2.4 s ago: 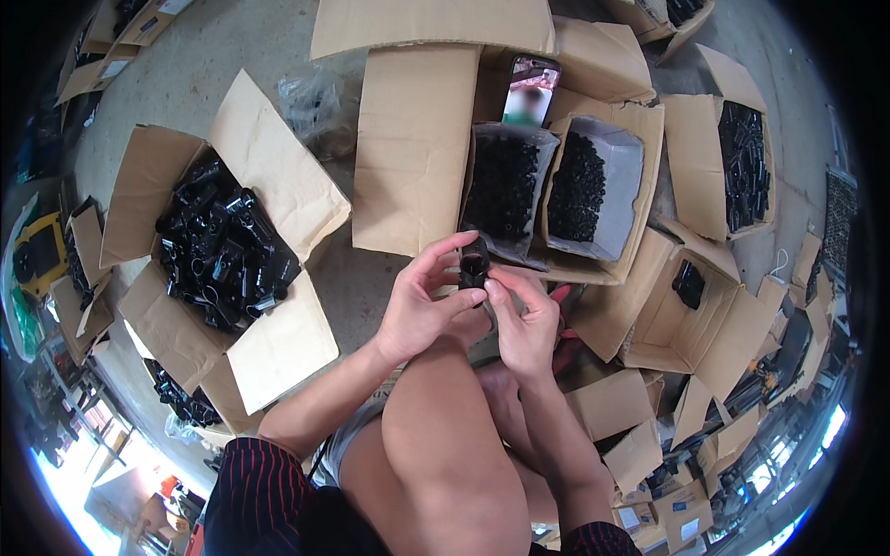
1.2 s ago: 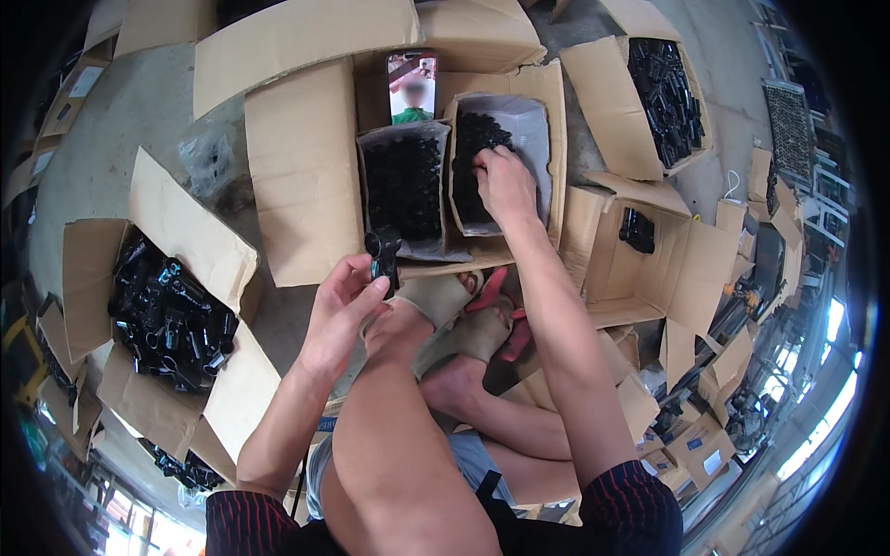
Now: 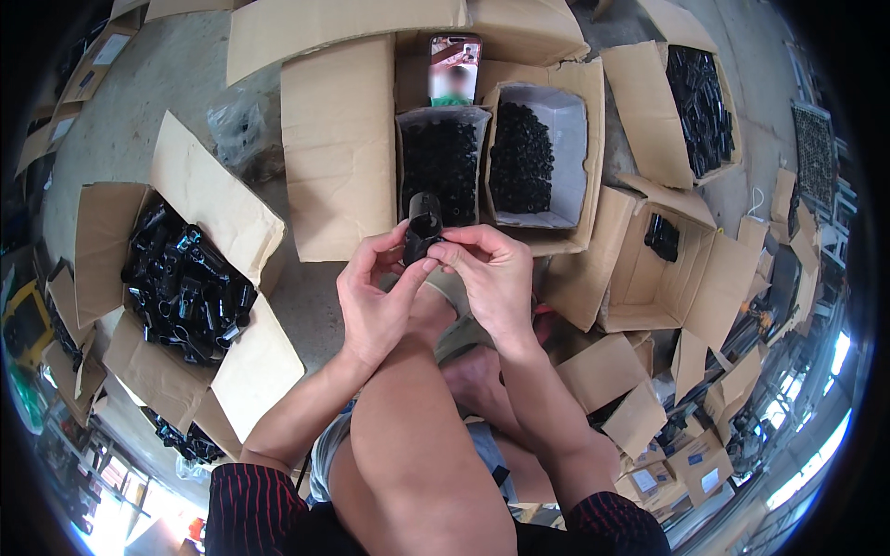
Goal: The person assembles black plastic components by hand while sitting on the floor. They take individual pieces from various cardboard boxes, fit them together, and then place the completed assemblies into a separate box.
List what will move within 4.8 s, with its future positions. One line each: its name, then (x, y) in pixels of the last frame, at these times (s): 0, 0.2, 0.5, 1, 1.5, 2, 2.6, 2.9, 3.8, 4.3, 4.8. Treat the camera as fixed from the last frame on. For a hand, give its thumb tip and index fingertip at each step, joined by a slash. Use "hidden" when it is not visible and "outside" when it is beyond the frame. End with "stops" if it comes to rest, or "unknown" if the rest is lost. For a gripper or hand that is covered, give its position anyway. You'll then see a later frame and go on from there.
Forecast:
black tubular stem clamp: (421, 229) (424, 231) (425, 227) (412, 228) (412, 241) (409, 245) (419, 248) (206, 252) hidden hidden hidden
black tubular stem clamp: hidden hidden hidden hidden hidden hidden hidden hidden (657, 243) (524, 304) (473, 298)
left hand: (429, 263)/(407, 228) (430, 265)/(408, 233) (429, 261)/(406, 232) (415, 261)/(396, 233) (412, 267)/(399, 240) (414, 271)/(402, 247) (413, 274)/(406, 250) (216, 276)/(204, 257) (347, 285)/(329, 253) (530, 327)/(534, 271) (467, 312)/(476, 276)
right hand: (436, 246)/(439, 234) (439, 246)/(439, 235) (437, 241)/(438, 236) (430, 239)/(434, 249) (433, 242)/(422, 265) (429, 259)/(431, 249) (475, 271)/(464, 283) (656, 238)/(656, 239) (652, 250)/(658, 254) (521, 303)/(508, 303) (499, 280)/(488, 280)

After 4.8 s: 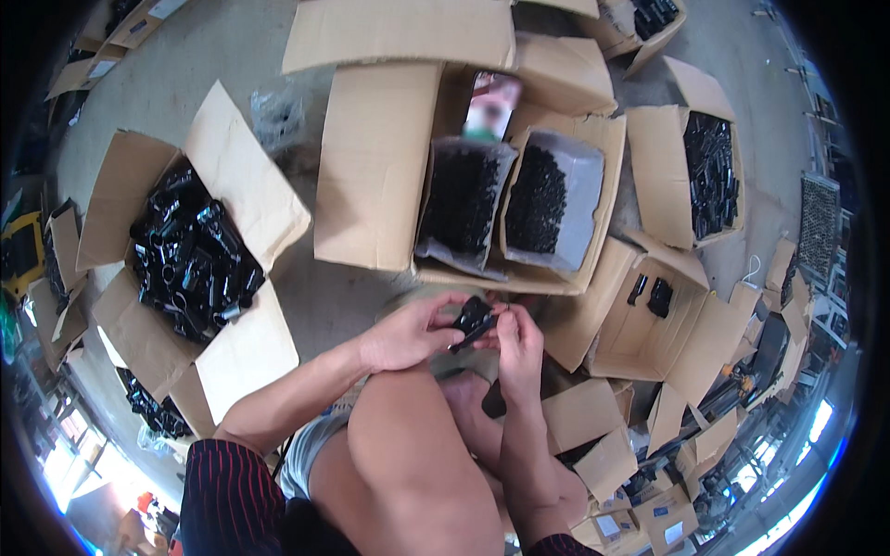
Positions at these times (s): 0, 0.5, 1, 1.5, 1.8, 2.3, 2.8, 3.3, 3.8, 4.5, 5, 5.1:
black tubular stem clamp: (473, 322) (468, 317) (468, 317) (461, 315) (460, 313) (459, 319) (402, 286) (398, 272) (397, 257) (422, 253) (440, 260) (434, 261)
left hand: (465, 334)/(478, 302) (463, 348)/(477, 285) (463, 352)/(479, 284) (457, 349)/(467, 281) (457, 353)/(467, 282) (457, 356)/(468, 290) (413, 317)/(393, 253) (411, 301)/(384, 238) (411, 285)/(381, 223) (438, 290)/(410, 217) (431, 281)/(432, 248) (425, 276)/(433, 258)
right hand: (500, 309)/(488, 308) (484, 304)/(484, 307) (480, 302)/(483, 302) (467, 301)/(477, 306) (462, 315)/(475, 300) (463, 319)/(475, 298) (451, 211)/(451, 202) (453, 216)/(449, 203) (449, 222)/(454, 218) (440, 268)/(446, 263) (444, 270)/(441, 258) (454, 266)/(452, 253)

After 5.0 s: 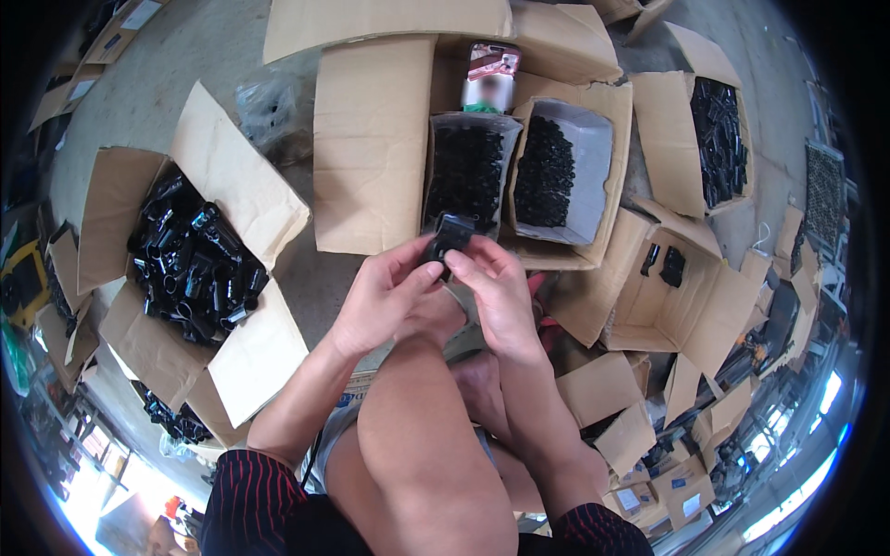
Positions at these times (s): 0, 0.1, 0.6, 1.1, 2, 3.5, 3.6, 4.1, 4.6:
left hand: (440, 266)/(438, 231) (433, 262)/(440, 241) (441, 275)/(438, 248) (443, 265)/(439, 241) (443, 266)/(435, 240) (460, 264)/(446, 233) (461, 264)/(448, 233) (461, 266)/(448, 236) (449, 272)/(440, 243)
right hand: (453, 253)/(448, 241) (462, 248)/(459, 235) (532, 180)/(533, 172) (526, 181)/(528, 175) (522, 193)/(525, 187) (475, 248)/(482, 235) (475, 245)/(482, 236) (473, 252)/(478, 252) (463, 255)/(474, 262)

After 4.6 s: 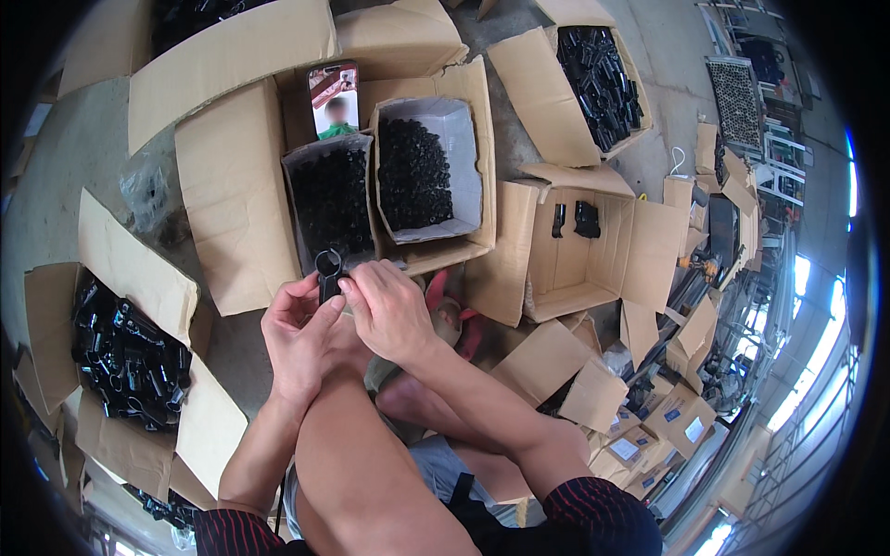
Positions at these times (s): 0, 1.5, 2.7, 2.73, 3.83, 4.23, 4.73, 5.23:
black tubular stem clamp: (330, 275) (341, 342) hidden hidden hidden hidden hidden hidden
black tubular stem clamp: hidden hidden (570, 230) (567, 231) (381, 299) (371, 302) (363, 301) (361, 308)
left hand: (336, 302)/(321, 277) (309, 353)/(309, 333) (219, 356)/(213, 351) (236, 355)/(232, 350) (363, 315)/(361, 284) (372, 335)/(357, 271) (371, 339)/(357, 269) (372, 344)/(355, 275)
right hand: (341, 283)/(357, 286) (366, 296)/(362, 335) (566, 242)/(574, 239) (565, 244)/(573, 240) (403, 285)/(397, 261) (372, 285)/(380, 252) (365, 296)/(370, 255) (359, 309)/(366, 267)

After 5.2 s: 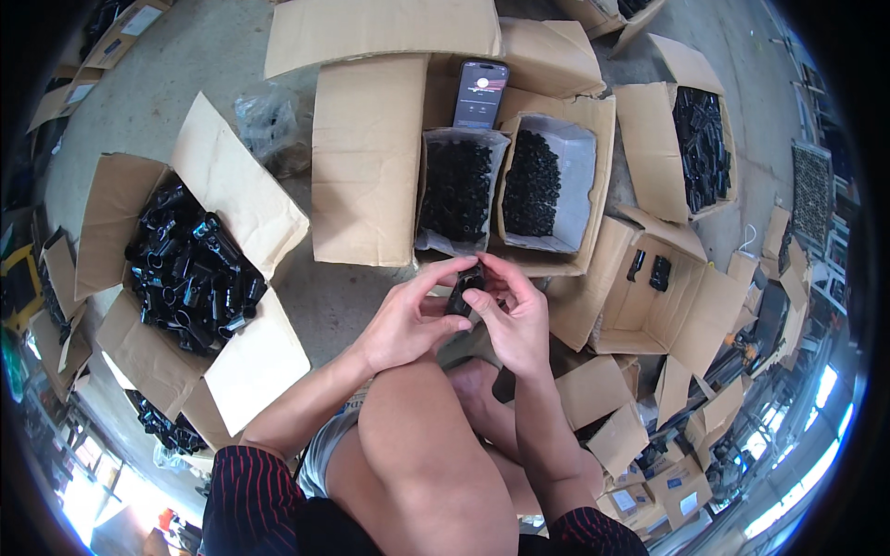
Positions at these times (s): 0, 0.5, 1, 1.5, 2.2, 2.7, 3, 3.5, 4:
black tubular stem clamp: (466, 292) (451, 293) (433, 296) (422, 277) (435, 273) (447, 280) (450, 289) (462, 289) (462, 266)
left hand: (465, 328)/(469, 260) (451, 326)/(449, 262) (436, 322)/(430, 261) (428, 296)/(409, 239) (441, 301)/(412, 246) (457, 315)/(430, 262) (461, 330)/(432, 269) (470, 333)/(447, 272) (451, 284)/(443, 242)
right hand: (465, 292)/(479, 256) (447, 296)/(465, 263) (473, 223)/(474, 214) (447, 172)/(442, 165) (460, 273)/(467, 268) (468, 294)/(477, 289) (473, 306)/(485, 299) (479, 310)/(490, 301) (471, 270)/(467, 258)

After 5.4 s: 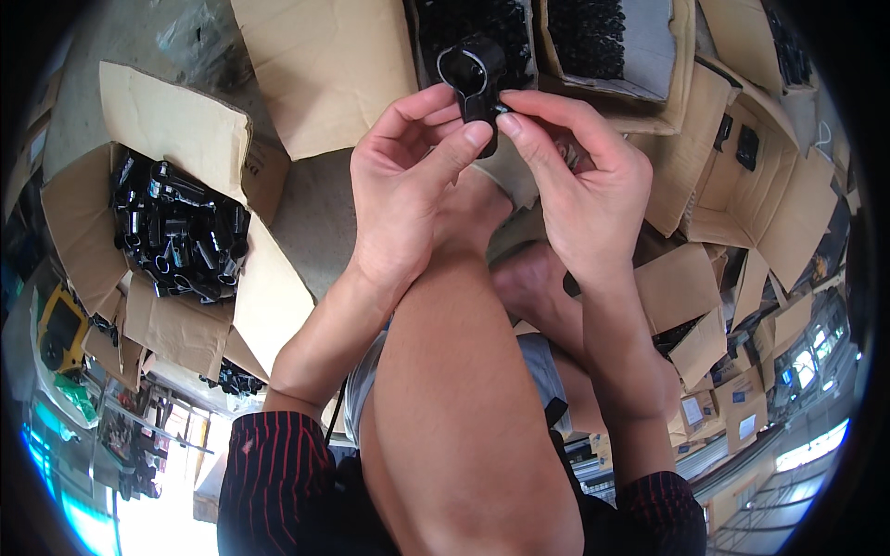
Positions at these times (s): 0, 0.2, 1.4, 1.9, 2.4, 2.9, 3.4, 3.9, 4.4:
black tubular stem clamp: (476, 89) (471, 89) (437, 77) (447, 81) (481, 103) (484, 107) (486, 104) (484, 102) (466, 95)
small black bolt: (501, 108) (497, 106) (480, 105) (486, 110) (503, 120) (503, 117) (506, 116) (509, 114) (493, 112)
left hand: (479, 130)/(453, 96) (475, 131)/(452, 97) (433, 117)/(415, 90) (444, 121)/(430, 92) (481, 138)/(453, 101) (481, 136)/(457, 97) (483, 136)/(459, 97) (493, 135)/(465, 105) (475, 130)/(451, 107)
right hand: (511, 126)/(514, 98) (506, 120)/(508, 92) (484, 129)/(491, 113) (496, 129)/(506, 115) (506, 129)/(517, 111) (510, 124)/(517, 110) (509, 119)/(517, 117) (512, 126)/(520, 108) (498, 126)/(507, 109)

